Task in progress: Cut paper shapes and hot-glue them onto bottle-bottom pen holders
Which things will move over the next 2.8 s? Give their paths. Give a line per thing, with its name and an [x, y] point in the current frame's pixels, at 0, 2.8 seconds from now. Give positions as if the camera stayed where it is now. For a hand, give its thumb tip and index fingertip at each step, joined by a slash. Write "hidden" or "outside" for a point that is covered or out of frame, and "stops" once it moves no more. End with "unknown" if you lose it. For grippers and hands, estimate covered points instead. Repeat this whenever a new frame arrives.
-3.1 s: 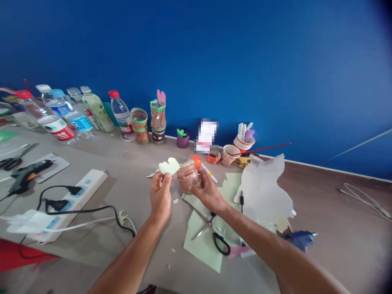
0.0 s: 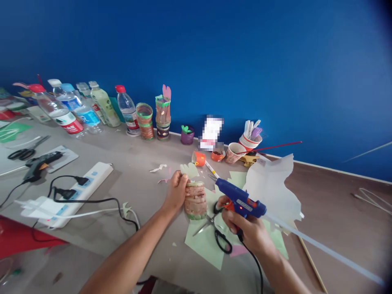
blue hot glue gun: [241, 201] [233, 209]
right hand: [226, 210]/[221, 205] [221, 220]/[230, 233]

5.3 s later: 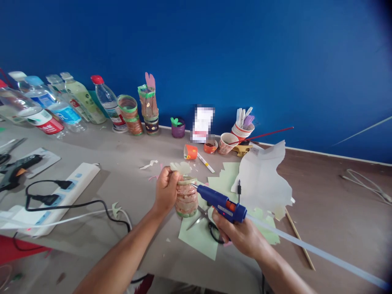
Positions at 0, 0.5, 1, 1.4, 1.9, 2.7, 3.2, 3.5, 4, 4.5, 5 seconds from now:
brown-wrapped bottle-bottom pen holder: [187, 198] [187, 199] [185, 197] [185, 197] [185, 198] [188, 201] [191, 200] [196, 194] [200, 191] stops
pale green petal-shaped paper cutout: [181, 168] [183, 170] [174, 164] [174, 164] [174, 164] [179, 166] [181, 170] [181, 169] [186, 171] [189, 175] [191, 175]
blue hot glue gun: [222, 204] [218, 210] [228, 199] [229, 197] [229, 207] [233, 213] stops
left hand: [176, 172]/[176, 175] [179, 174]/[178, 176] [175, 168]/[172, 174] [175, 169]/[170, 175] [175, 169]/[173, 173] [178, 171]/[177, 175] [178, 173]/[178, 176] [178, 172]/[179, 172] [183, 178]/[184, 176] [184, 179]/[186, 181] [187, 178]/[188, 180]
right hand: [212, 214]/[221, 232] [209, 217]/[220, 230] [222, 216]/[215, 203] [236, 208]/[232, 194] [240, 217]/[233, 202] [204, 212]/[205, 185] [190, 213]/[197, 182] [196, 209]/[197, 186] [197, 204]/[207, 178] [198, 205]/[205, 180] [198, 204]/[204, 180]

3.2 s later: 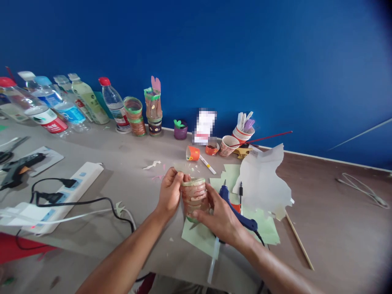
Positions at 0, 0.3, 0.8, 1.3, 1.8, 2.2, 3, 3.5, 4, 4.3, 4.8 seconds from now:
brown-wrapped bottle-bottom pen holder: [195, 199] [200, 194] [203, 191] [204, 193] [203, 194] [203, 194] [203, 195] [204, 194] [203, 195] [203, 193] [210, 183]
pale green petal-shaped paper cutout: [186, 170] [186, 169] [191, 171] [194, 175] [195, 174] [195, 175] [196, 173] [198, 172] [200, 171] [202, 169] [214, 162]
left hand: [183, 172]/[183, 176] [183, 171]/[184, 172] [188, 177]/[189, 176] [189, 178]/[191, 180] [192, 177]/[192, 179] [192, 178]/[192, 178] [194, 177]/[188, 171] [192, 176]/[191, 169] [192, 177]/[194, 171] [186, 174]/[199, 170] [207, 194]/[213, 178]
right hand: [194, 212]/[200, 182] [200, 208]/[201, 186] [200, 203]/[210, 178] [201, 204]/[208, 181] [201, 204]/[207, 180] [201, 204]/[207, 181] [200, 204]/[206, 181] [201, 203]/[206, 181] [200, 204]/[204, 178] [203, 201]/[206, 176] [206, 194]/[212, 175]

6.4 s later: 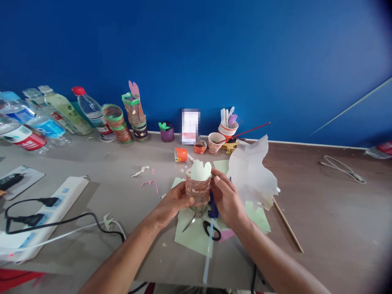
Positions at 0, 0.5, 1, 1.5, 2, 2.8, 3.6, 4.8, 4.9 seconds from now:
brown-wrapped bottle-bottom pen holder: [198, 189] [198, 190] [198, 191] [198, 190] [196, 186] [188, 177] [198, 181] [178, 175] [177, 175]
pale green petal-shaped paper cutout: [201, 171] [207, 175] [207, 175] [210, 178] [205, 173] [187, 157] [212, 165] [178, 154] [176, 153]
left hand: [196, 200]/[201, 183] [201, 202]/[200, 185] [201, 201]/[200, 185] [202, 202]/[199, 184] [200, 199]/[197, 180] [188, 188]/[188, 175] [182, 188]/[183, 184] [182, 184]/[171, 170] [182, 183]/[171, 169]
right hand: [215, 177]/[211, 170] [208, 183]/[209, 169] [208, 183]/[208, 170] [205, 185]/[209, 170] [207, 186]/[212, 167] [194, 192]/[199, 175] [195, 193]/[197, 178] [196, 195]/[198, 175] [193, 195]/[195, 174]

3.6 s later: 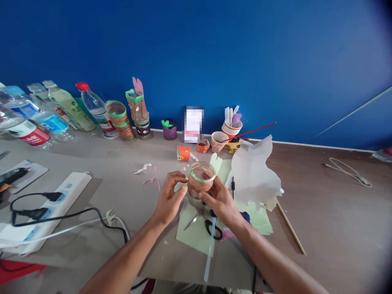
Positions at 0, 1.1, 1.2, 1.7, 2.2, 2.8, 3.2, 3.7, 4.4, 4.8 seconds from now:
brown-wrapped bottle-bottom pen holder: [201, 180] [181, 173] [180, 173] [172, 170] [168, 163] [160, 150] stops
pale green petal-shaped paper cutout: [216, 163] [181, 152] [179, 151] [168, 149] [164, 145] [157, 134] stops
left hand: [185, 186]/[186, 182] [185, 182]/[174, 168] [184, 181]/[173, 167] [177, 178]/[165, 165] [173, 172]/[160, 161] [166, 172]/[156, 162] [166, 173]/[158, 163] [167, 174]/[159, 164] [173, 176]/[178, 177] [172, 175]/[178, 181]
right hand: [198, 192]/[200, 177] [198, 193]/[201, 174] [196, 194]/[198, 172] [172, 184]/[181, 154] [172, 168]/[174, 155] [163, 155]/[166, 144] [163, 157]/[167, 144] [167, 158]/[173, 140] [222, 193]/[219, 183] [228, 190]/[223, 182]

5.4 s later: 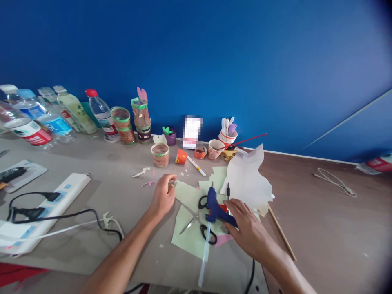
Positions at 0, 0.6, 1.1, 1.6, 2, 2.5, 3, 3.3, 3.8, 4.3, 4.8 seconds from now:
long thin red stick: [244, 141] [244, 141] [244, 141] [244, 141] [244, 141] [244, 141] [244, 141] [244, 141] [244, 142] [238, 137] [237, 136]
left hand: [171, 185]/[177, 179] [178, 192]/[183, 181] [180, 189]/[183, 178] [179, 188]/[182, 177] [177, 186]/[180, 177] [175, 185]/[177, 174] [176, 184]/[179, 179] [178, 183]/[181, 186] stops
right hand: [230, 221]/[222, 204] [228, 219]/[218, 203] [226, 218]/[217, 204] [225, 218]/[218, 204] [226, 215]/[219, 202] [224, 219]/[217, 206] [225, 188]/[222, 177] [218, 162]/[219, 149] [217, 154]/[216, 152] [218, 152]/[216, 150] [217, 162]/[213, 161]

